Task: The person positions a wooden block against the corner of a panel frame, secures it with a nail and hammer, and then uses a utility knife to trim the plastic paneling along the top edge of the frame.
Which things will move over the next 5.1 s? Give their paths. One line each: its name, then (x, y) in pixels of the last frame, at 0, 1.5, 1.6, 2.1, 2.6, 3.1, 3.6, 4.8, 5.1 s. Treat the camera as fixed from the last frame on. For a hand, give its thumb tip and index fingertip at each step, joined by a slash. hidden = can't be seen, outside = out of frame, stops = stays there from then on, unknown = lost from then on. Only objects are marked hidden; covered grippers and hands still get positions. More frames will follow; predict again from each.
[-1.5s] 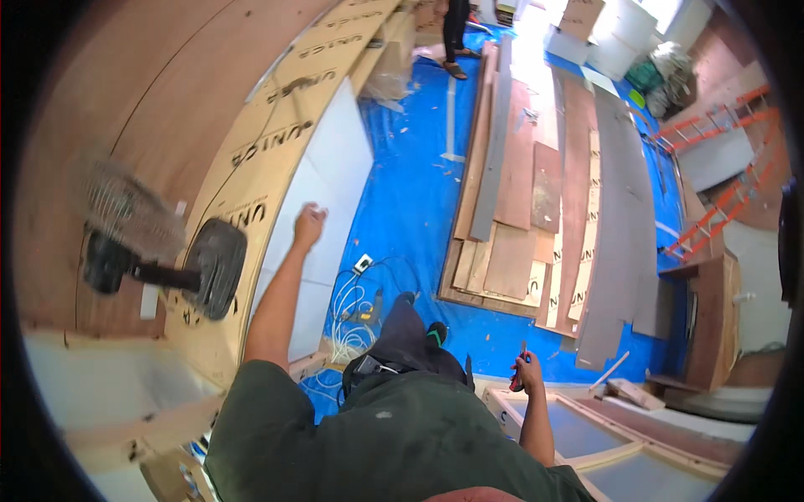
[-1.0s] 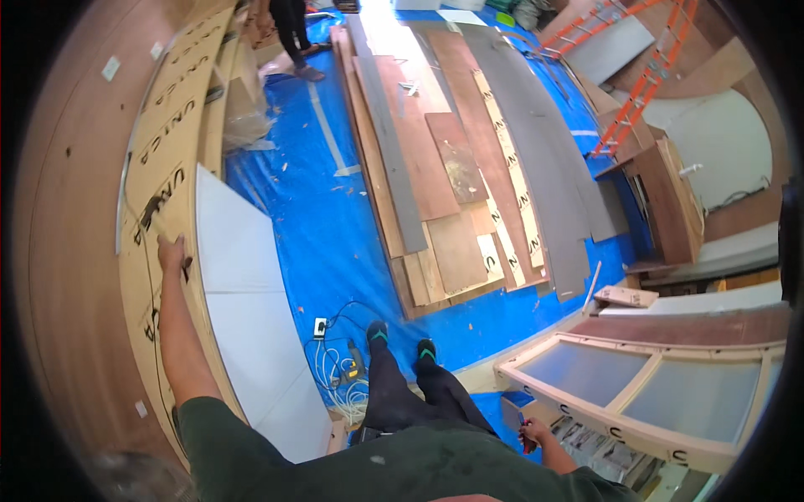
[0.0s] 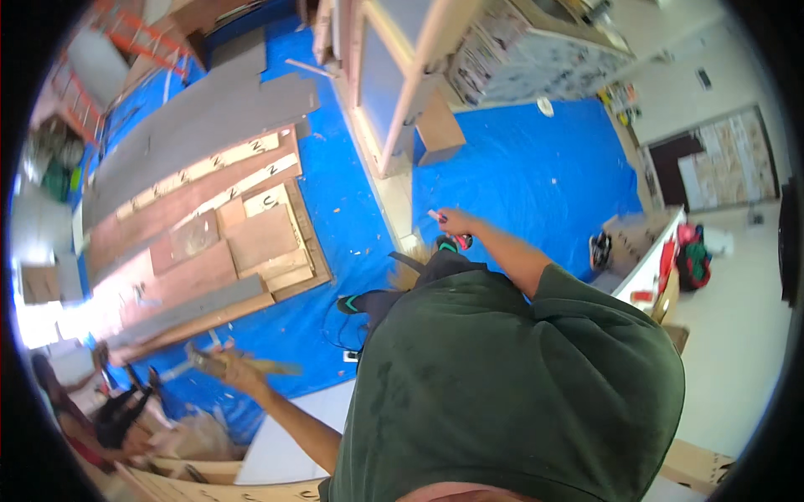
claw hammer with wooden handle: (241, 366) (453, 155) (457, 152) (514, 188) (556, 160) (546, 62) (539, 36) (545, 49) (541, 58)
red and black utility knife: (454, 231) (547, 101) (536, 85) (480, 39) (474, 36) (495, 43) (499, 31) (517, 56) (516, 65)
left hand: (230, 351)/(217, 350) (459, 158)/(457, 166) (460, 154)/(458, 158) (504, 184)/(494, 188) (548, 161)/(552, 166) (530, 64)/(527, 74) (518, 35)/(521, 45) (531, 55)/(534, 63) (528, 63)/(532, 70)
right hand: (438, 227)/(438, 220) (544, 93)/(537, 91) (534, 77)/(525, 75) (478, 35)/(461, 37) (475, 33)/(456, 37) (495, 39)/(478, 42) (498, 27)/(482, 31) (420, 28)/(425, 29) (421, 19)/(430, 18)

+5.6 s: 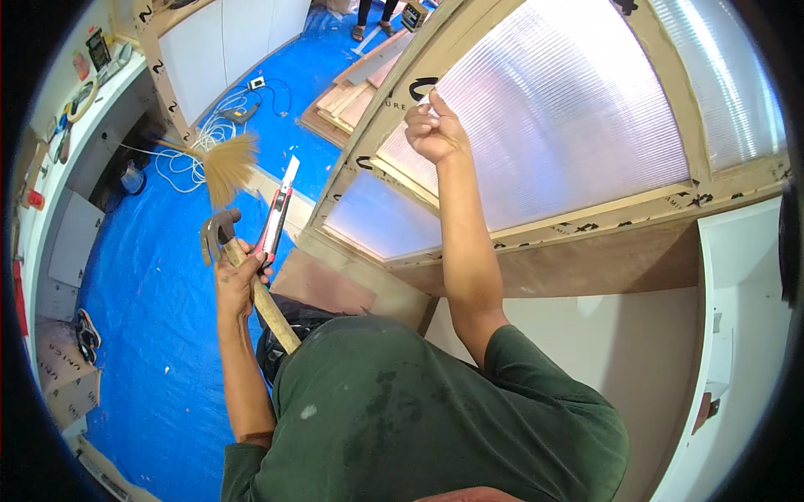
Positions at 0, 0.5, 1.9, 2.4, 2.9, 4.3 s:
claw hammer with wooden handle: (251, 282) (294, 242) (186, 260) (174, 257) (173, 259) (168, 231)
red and black utility knife: (275, 216) (337, 177) (419, 134) (411, 133) (404, 125) (377, 107)
left hand: (261, 253)/(249, 247) (317, 215)/(299, 202) (200, 219)/(195, 221) (189, 228)/(187, 229) (193, 235)/(189, 235) (204, 217)/(196, 210)
right hand: (434, 91)/(430, 107) (421, 142)/(394, 145) (440, 114)/(447, 100) (433, 110)/(439, 92) (424, 107)/(426, 86) (407, 94)/(410, 90)

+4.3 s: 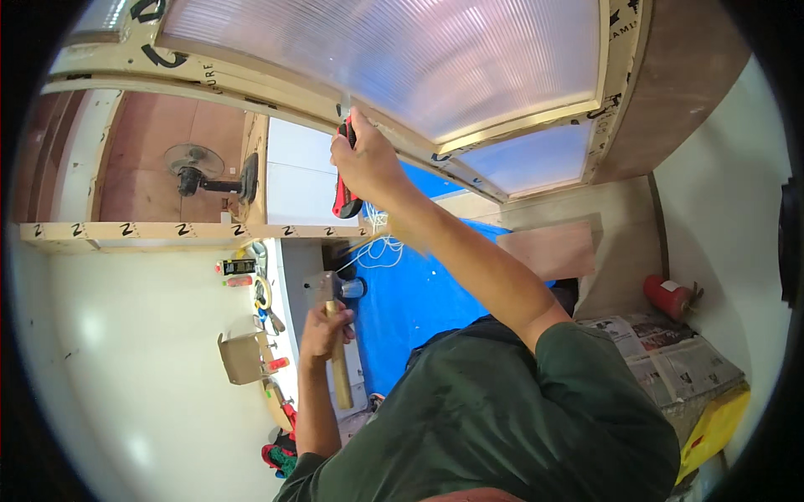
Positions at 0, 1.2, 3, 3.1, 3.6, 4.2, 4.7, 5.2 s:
claw hammer with wooden handle: (334, 336) (242, 104) (183, 319) (215, 335) (351, 349) (384, 366) (383, 372) (339, 339)
red and black utility knife: (345, 166) (330, 171) (351, 147) (352, 146) (362, 147) (359, 143) (345, 165) (341, 169)
left hand: (350, 312)/(345, 311) (253, 125)/(268, 75) (198, 325)/(188, 300) (233, 338)/(227, 324) (364, 338)/(363, 342) (395, 362)/(391, 371) (394, 365)/(388, 375) (354, 335)/(353, 344)
right hand: (338, 141)/(354, 118) (324, 158)/(342, 131) (339, 134)/(347, 123) (336, 130)/(342, 121) (344, 129)/(345, 125) (340, 129)/(342, 126) (333, 140)/(341, 133) (331, 144)/(349, 122)

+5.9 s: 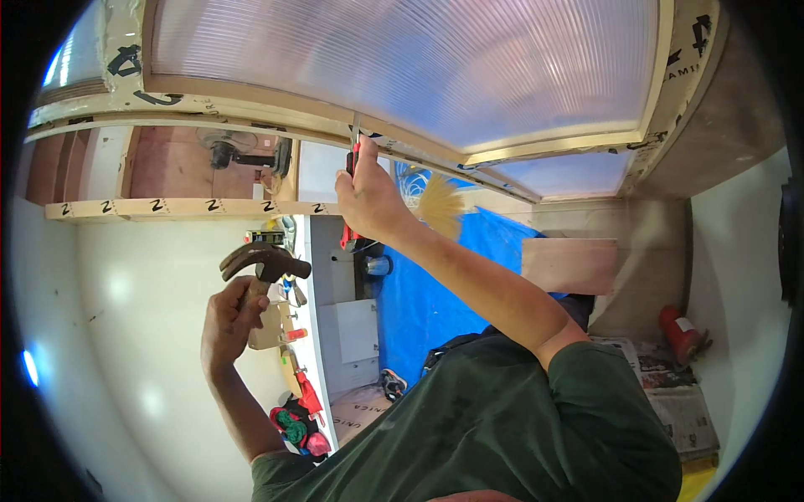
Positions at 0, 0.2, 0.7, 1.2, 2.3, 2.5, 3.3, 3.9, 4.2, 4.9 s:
claw hammer with wooden handle: (251, 295) (219, 266) (259, 114) (282, 110) (283, 120) (302, 107) (287, 119) (298, 104) (286, 112) (297, 119)
left hand: (264, 298)/(262, 289) (240, 272)/(229, 249) (278, 133)/(298, 72) (329, 115)/(326, 83) (339, 118)/(328, 101) (354, 109)/(342, 89) (352, 118)/(343, 97) (364, 106)/(354, 88) (351, 111)/(350, 94) (360, 120)/(352, 101)

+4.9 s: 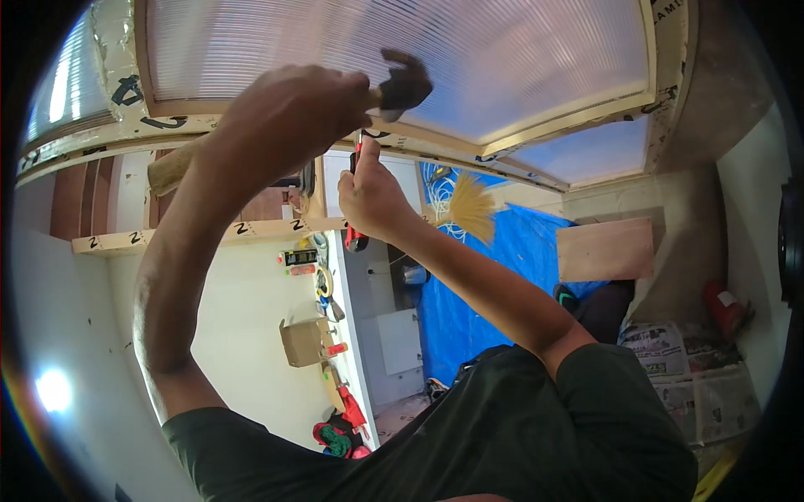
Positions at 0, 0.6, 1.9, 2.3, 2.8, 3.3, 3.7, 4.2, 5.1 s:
claw hammer with wooden handle: (295, 123) (285, 122) (280, 125) (278, 116) (285, 121) (287, 117) (290, 120) (282, 114) (278, 123)

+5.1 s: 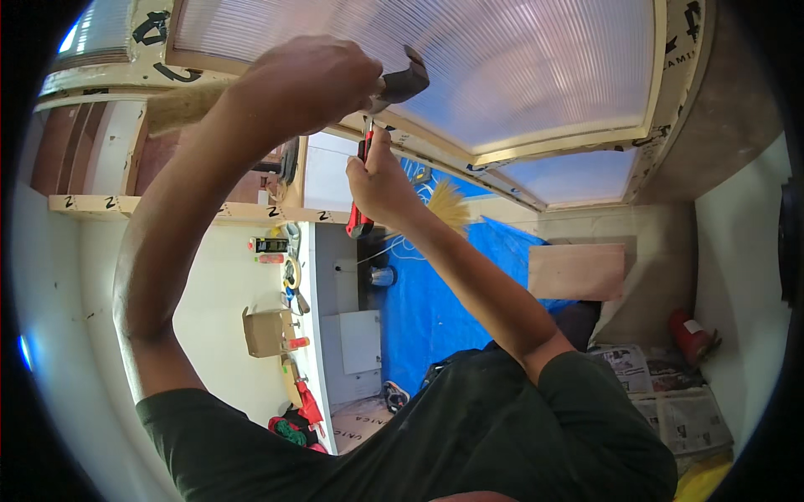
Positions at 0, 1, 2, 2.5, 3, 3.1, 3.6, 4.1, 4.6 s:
claw hammer with wooden handle: (295, 97) (309, 91) (304, 102) (305, 99) (302, 103) (301, 104) (224, 201) (379, 314) (489, 313)
red and black utility knife: (362, 177) (366, 176) (364, 179) (366, 178) (365, 178) (366, 177) (389, 178) (458, 226) (560, 332)
left hand: (364, 98)/(365, 82) (371, 94)/(367, 79) (366, 99)/(369, 83) (366, 96)/(364, 86) (363, 100)/(361, 84) (361, 99)/(359, 83) (246, 203)/(237, 176) (388, 314)/(386, 316) (483, 325)/(491, 316)
right hand: (353, 161)/(373, 133) (358, 160)/(377, 127) (355, 161)/(374, 130) (357, 159)/(374, 132) (356, 159)/(377, 126) (357, 159)/(378, 126) (368, 156)/(378, 141) (444, 211)/(450, 178) (549, 319)/(581, 310)

